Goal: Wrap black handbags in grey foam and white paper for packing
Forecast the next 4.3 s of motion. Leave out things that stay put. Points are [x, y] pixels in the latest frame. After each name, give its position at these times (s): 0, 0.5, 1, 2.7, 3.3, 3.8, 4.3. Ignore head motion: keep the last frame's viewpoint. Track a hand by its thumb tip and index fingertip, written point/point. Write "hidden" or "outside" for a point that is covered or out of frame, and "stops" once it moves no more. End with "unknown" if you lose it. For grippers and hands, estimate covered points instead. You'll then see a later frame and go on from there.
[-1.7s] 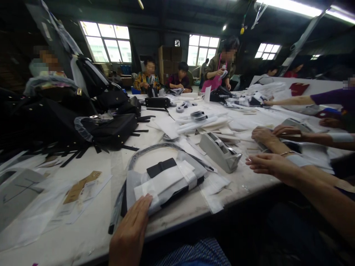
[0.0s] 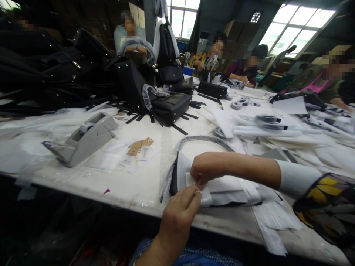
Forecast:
black handbag wrapped in grey foam: [219, 183] [219, 183] [219, 183] [215, 178] [248, 209] [242, 202] [244, 205]
coiled strap in wrapping: [220, 133] [220, 133] [220, 133] hidden hidden hidden [267, 122]
left hand: [196, 201]/[202, 195] [196, 203]/[204, 197] [195, 204]/[204, 200] [183, 183]/[158, 157] [203, 142]/[204, 151] [194, 148]/[193, 149] [189, 130]/[193, 148]
right hand: [201, 188]/[201, 186] [193, 179]/[196, 167] [186, 155]/[189, 158] [244, 146]/[245, 133] [228, 135]/[226, 134] [220, 132]/[219, 129] [304, 116]/[273, 126]

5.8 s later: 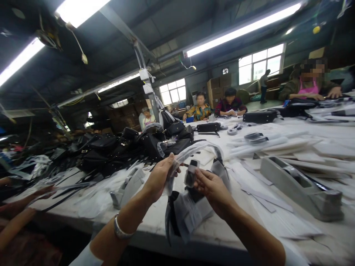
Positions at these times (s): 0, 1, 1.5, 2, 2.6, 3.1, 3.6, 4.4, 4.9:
black handbag wrapped in grey foam: [194, 203] [196, 204] [199, 201] [202, 195] [200, 198] [198, 203] [197, 206] [196, 212] [196, 211]
coiled strap in wrapping: [192, 174] [190, 165] [189, 163] [194, 157] [197, 163] [199, 160] [206, 158] stops
white paper strip: hidden hidden hidden [259, 198] [215, 173] [213, 176] [193, 158] [203, 164] [203, 163]
left hand: [178, 155]/[184, 162] [185, 157]/[188, 163] [186, 160]/[186, 159] [193, 153]/[191, 153] [197, 159]/[197, 161] [200, 164]/[199, 161] [204, 166]/[184, 147] [206, 169]/[201, 158] [199, 167]/[203, 162]
right hand: [194, 171]/[190, 175] [190, 168]/[188, 161] [214, 175]/[209, 170] [271, 202]/[265, 201] [228, 182]/[226, 185] [206, 166]/[199, 167] [204, 162]/[200, 165] [208, 168]/[202, 163] [204, 168]/[204, 170]

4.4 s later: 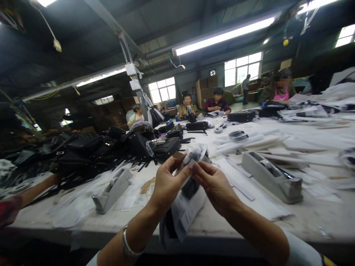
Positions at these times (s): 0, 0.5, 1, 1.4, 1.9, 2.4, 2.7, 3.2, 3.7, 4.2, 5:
black handbag wrapped in grey foam: [183, 207] [183, 206] [194, 204] [195, 203] [193, 198] [192, 191] [192, 191] [193, 191] [190, 196] [186, 196] [178, 205]
coiled strap in wrapping: [195, 157] [195, 156] [195, 155] [196, 154] [188, 158] [185, 157] [184, 157] [185, 157] [184, 157] [187, 158] [189, 160]
white paper strip: [190, 160] [191, 159] [190, 157] [192, 156] [184, 164] [181, 163] [180, 163] [181, 163] [180, 163] [184, 162] [186, 165]
left hand: [193, 165]/[188, 155] [186, 163]/[190, 159] [189, 169]/[184, 154] [194, 174]/[187, 154] [193, 167]/[187, 162] [188, 165]/[182, 162] [187, 165]/[182, 162] [189, 166]/[183, 162] [186, 166]/[182, 162] [187, 167]/[185, 163] [187, 172]/[185, 168]
right hand: [195, 164]/[189, 159] [192, 163]/[192, 166] [190, 165]/[193, 167] [194, 165]/[192, 165] [202, 165]/[198, 164] [278, 169]/[285, 177] [286, 164]/[287, 172] [306, 192]/[307, 195] [300, 191]/[298, 195] [277, 189]/[273, 186] [190, 171]/[193, 181]

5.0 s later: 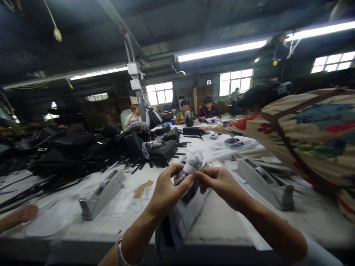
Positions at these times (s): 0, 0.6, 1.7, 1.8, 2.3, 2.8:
black handbag wrapped in grey foam: [182, 211] [188, 212] [190, 217] [190, 217] [206, 202] [193, 190]
coiled strap in wrapping: [192, 164] [197, 167] [195, 166] [196, 166] [189, 166] [188, 175]
left hand: [192, 176]/[189, 172] [194, 179]/[192, 174] [194, 179]/[188, 169] [195, 179]/[188, 168] [176, 187]/[170, 169] [152, 194]/[161, 186]
right hand: [195, 175]/[197, 186] [197, 176]/[191, 170] [199, 170]/[193, 164] [198, 170]/[192, 164] [196, 168]/[190, 164] [239, 198]/[236, 194]

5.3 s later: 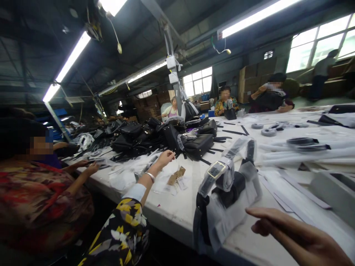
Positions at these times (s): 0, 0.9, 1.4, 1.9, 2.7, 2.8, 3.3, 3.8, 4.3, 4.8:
black handbag wrapped in grey foam: [229, 201] [229, 201] [229, 201] [229, 201] [229, 201] [229, 201] [229, 201] [229, 201] [229, 201] [224, 215]
paper hang tag with string: hidden [216, 162] [260, 222] [265, 205] [247, 248] [246, 248] [226, 228] [210, 193] [204, 199] [218, 265]
left hand: [176, 152]/[175, 150] [214, 106]/[209, 111] [254, 114]/[245, 118] [240, 145]/[234, 145] [215, 202]/[214, 199] [211, 196]/[210, 196] [183, 188]/[186, 190] [199, 200]/[201, 191] [200, 201]/[206, 190] outside
right hand: [259, 223]/[248, 209] [215, 150]/[208, 147] [242, 169]/[227, 170] [262, 173]/[254, 177] [214, 192]/[209, 191] [216, 192]/[211, 192] [229, 217]/[222, 212] [214, 195]/[211, 192] [209, 197]/[198, 190] [212, 189]/[197, 185]

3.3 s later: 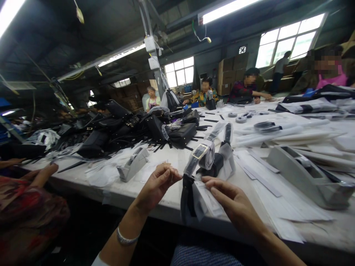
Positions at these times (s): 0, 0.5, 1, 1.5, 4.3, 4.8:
paper hang tag with string: [210, 198] [195, 172] [190, 177] [204, 228] hidden hidden
left hand: [171, 171]/[174, 173] [185, 179]/[187, 171] [187, 179]/[192, 169] [213, 255]/[233, 258] [169, 130]/[166, 130] [170, 128]/[168, 129]
right hand: [211, 189]/[206, 186] [199, 172]/[196, 171] [194, 175]/[184, 171] [197, 169]/[183, 167] unknown

